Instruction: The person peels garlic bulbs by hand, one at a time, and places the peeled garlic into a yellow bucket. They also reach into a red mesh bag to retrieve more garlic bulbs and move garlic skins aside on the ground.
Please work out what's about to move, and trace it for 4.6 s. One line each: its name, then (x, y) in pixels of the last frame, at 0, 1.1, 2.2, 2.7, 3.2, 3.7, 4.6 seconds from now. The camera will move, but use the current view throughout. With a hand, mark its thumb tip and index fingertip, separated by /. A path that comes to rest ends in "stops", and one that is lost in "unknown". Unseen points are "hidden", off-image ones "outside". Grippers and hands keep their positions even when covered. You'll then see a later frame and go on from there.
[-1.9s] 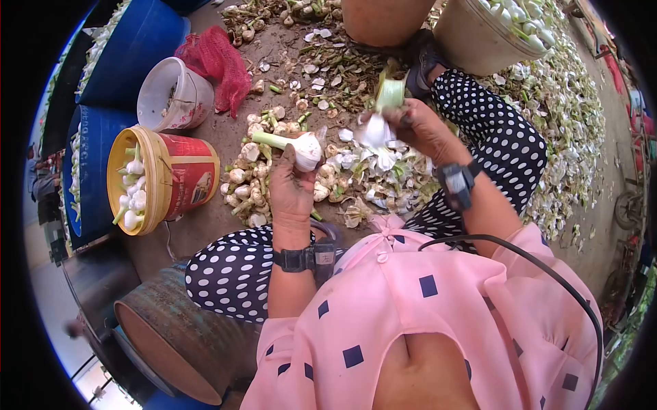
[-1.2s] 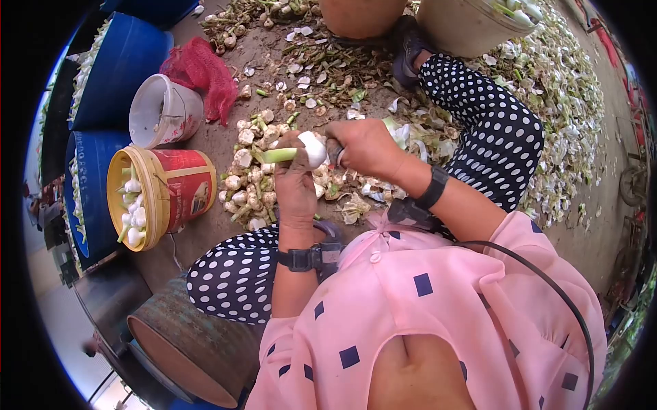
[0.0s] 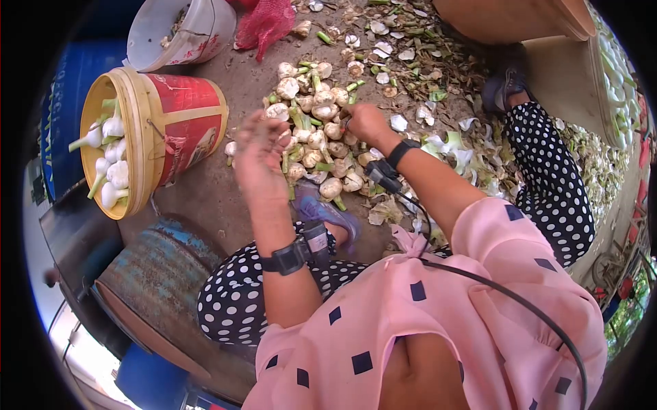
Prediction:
garlic bulb with green stem: (348, 120) (485, 219) (448, 234) (443, 187) (465, 4) (337, 10) (158, 59)
left hand: (263, 124)/(259, 110) (487, 235)/(495, 203) (465, 256)/(450, 205) (417, 191)/(413, 171) outside outside/(343, 3) (146, 85)/(160, 89)
right hand: (353, 123)/(345, 115) (500, 211)/(493, 195) (480, 229)/(474, 216) (475, 230)/(469, 213) (623, 95)/(614, 83) (456, 50)/(432, 39) (101, 44)/(138, 38)

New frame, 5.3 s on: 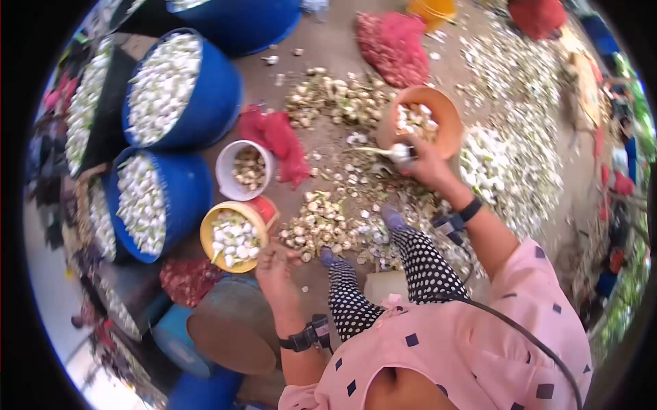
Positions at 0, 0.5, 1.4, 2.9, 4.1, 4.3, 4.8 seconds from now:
left hand: (282, 250)/(284, 249) (328, 302)/(329, 301) (271, 389)/(264, 382) (230, 369)/(231, 366) (250, 312)/(255, 309) (225, 306)/(231, 302) (238, 265)/(242, 269)

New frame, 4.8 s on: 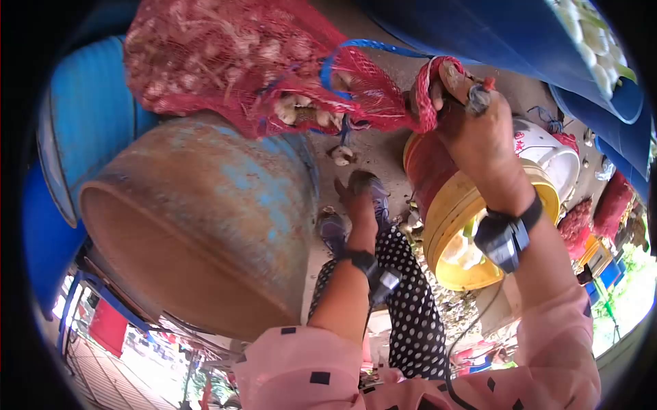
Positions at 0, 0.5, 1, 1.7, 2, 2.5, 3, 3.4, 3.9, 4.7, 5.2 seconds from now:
red mesh bag of garlic: (246, 67) (258, 52) (219, 30) (334, 178) (375, 237) (365, 217) (347, 238) (367, 235) stops
garlic bulb with green stem: (342, 155) (368, 169) (359, 102) hidden hidden hidden hidden hidden hidden hidden hidden
beige block seat: hidden hidden hidden hidden hidden (415, 340) (415, 340) (402, 315) (443, 316) hidden hidden
left hand: (367, 181)/(344, 176) (362, 198)/(355, 189) (271, 76)/(218, 71) (368, 379)/(366, 386) (389, 386)/(389, 385) (389, 354)/(392, 344) (370, 347)/(370, 337) (417, 329)/(418, 319) (431, 327)/(431, 319) (423, 373)/(422, 367) (418, 344)/(419, 343)
right hand: (436, 84)/(438, 106) (525, 68)/(505, 79) (631, 111)/(600, 149) (449, 398)/(441, 397) (421, 402)/(416, 403) (470, 376)/(472, 370) (473, 341)/(475, 333) (397, 316)/(400, 301) (411, 304)/(409, 299) (434, 377)/(433, 371) (450, 345)/(450, 341)

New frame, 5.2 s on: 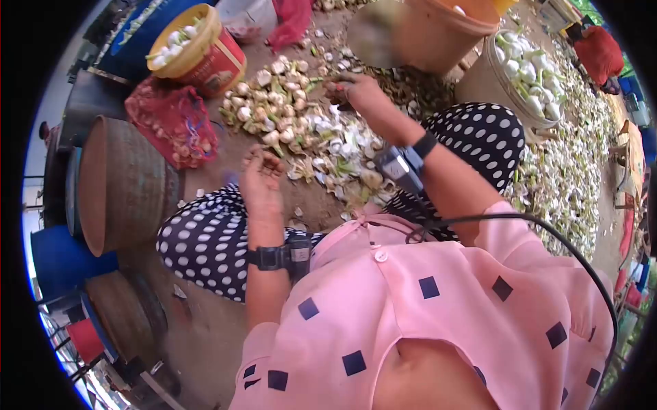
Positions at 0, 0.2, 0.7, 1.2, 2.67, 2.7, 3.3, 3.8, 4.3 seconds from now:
garlic bulb with green stem: hidden hidden (361, 165) (300, 134) (291, 139) (283, 134) (268, 140) (158, 37) hidden
left hand: (261, 152)/(260, 147) (272, 142)/(272, 139) (280, 142)/(281, 138) (282, 123)/(294, 117) (288, 138)/(283, 124) (288, 136)/(283, 124) (245, 133)/(264, 121) (140, 65)/(155, 47) (246, 158)/(245, 158)
right hand: (331, 90)/(324, 89) (338, 134)/(336, 134) (367, 166)/(361, 164) (319, 127)/(318, 107) (315, 130)/(306, 124) (315, 136)/(304, 129) (312, 148)/(303, 117) (332, 145)/(331, 139) (272, 149)/(273, 148)

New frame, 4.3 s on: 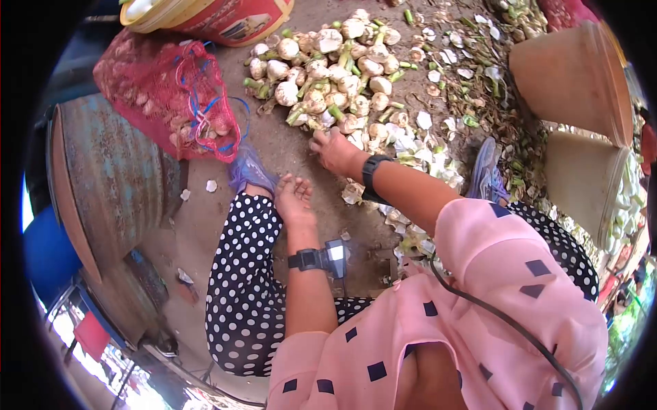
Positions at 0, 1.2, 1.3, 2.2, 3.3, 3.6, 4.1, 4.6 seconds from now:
garlic bulb with green stem: (320, 139) (415, 322) (399, 332) (400, 292) (302, 187) hidden hidden hidden
garlic bulb with green stem: hidden hidden hidden (384, 235) (384, 235) (384, 235) (363, 203) (406, 241)
left hand: (291, 178)/(288, 176) (384, 332)/(420, 289) (381, 321)/(423, 304) (372, 300)/(368, 283) (259, 214)/(269, 188) (71, 122)/(105, 47) (368, 222)/(358, 206) (451, 299)/(445, 280)
right hand: (330, 164)/(330, 159) (441, 314)/(431, 302) (442, 310)/(426, 307) (479, 247)/(486, 216) (429, 244)/(430, 231) (407, 227)/(405, 223) (385, 230)/(373, 200) (453, 263)/(435, 242)

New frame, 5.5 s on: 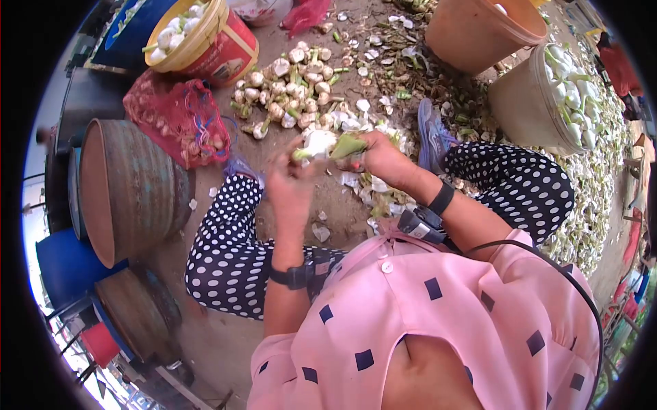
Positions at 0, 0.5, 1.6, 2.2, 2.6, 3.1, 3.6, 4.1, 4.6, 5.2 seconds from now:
garlic bulb with green stem: (319, 145) (259, 157) hidden hidden hidden hidden hidden hidden hidden hidden
garlic bulb with green stem: hidden hidden hidden (267, 118) (286, 147) (264, 164) (290, 162) (246, 147) hidden hidden
garlic bulb with green stem: (260, 131) (260, 131) (260, 131) (260, 131) (260, 131) (260, 131) (260, 131) (260, 131) (260, 127) (276, 116)
left hand: (301, 148)/(296, 143) (236, 159)/(253, 149) (239, 135)/(238, 134) (272, 117)/(262, 103) (286, 147)/(279, 132) (250, 160)/(253, 148) (291, 164)/(280, 154) (223, 150)/(231, 140) (199, 129)/(207, 127) (275, 113)/(255, 97)
right hand: (346, 164)/(333, 160) (384, 131)/(364, 123) (262, 118)/(263, 118) (281, 107)/(280, 109) (305, 133)/(298, 123) (352, 137)/(349, 118) (318, 161)/(316, 151) (336, 102)/(325, 109) (258, 136)/(254, 131) (275, 94)/(276, 99)

